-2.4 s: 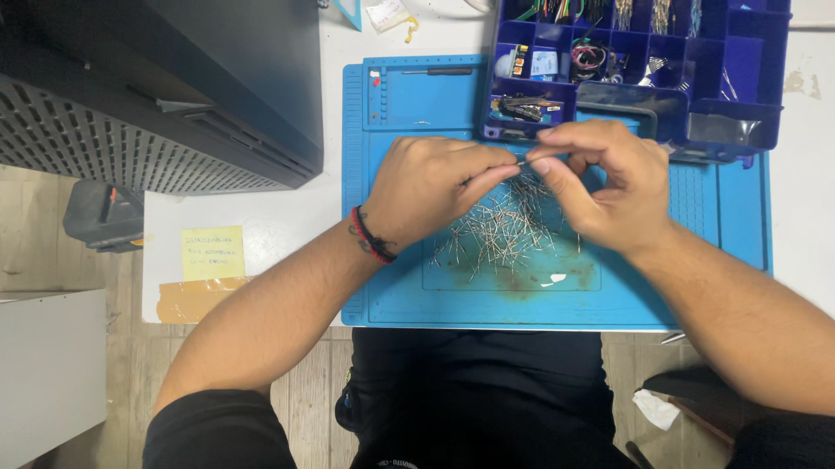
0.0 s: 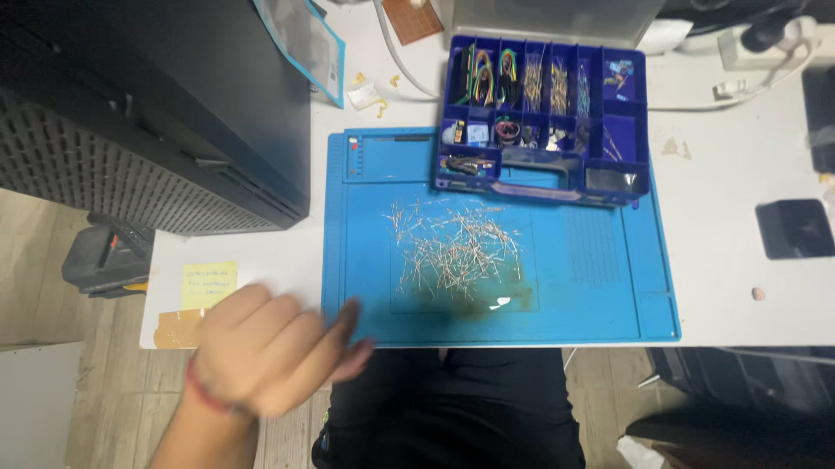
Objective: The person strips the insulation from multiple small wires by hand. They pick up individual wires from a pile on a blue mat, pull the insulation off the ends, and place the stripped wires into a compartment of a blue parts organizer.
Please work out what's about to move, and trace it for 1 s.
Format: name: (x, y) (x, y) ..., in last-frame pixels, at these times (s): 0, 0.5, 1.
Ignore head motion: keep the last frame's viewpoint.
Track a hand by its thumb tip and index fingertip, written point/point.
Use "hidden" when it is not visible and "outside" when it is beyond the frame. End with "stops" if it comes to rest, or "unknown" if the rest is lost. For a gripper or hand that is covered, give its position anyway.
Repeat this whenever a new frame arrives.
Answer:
left hand: (375, 349)/(365, 315) (205, 435)/(200, 392) (216, 453)/(207, 419)

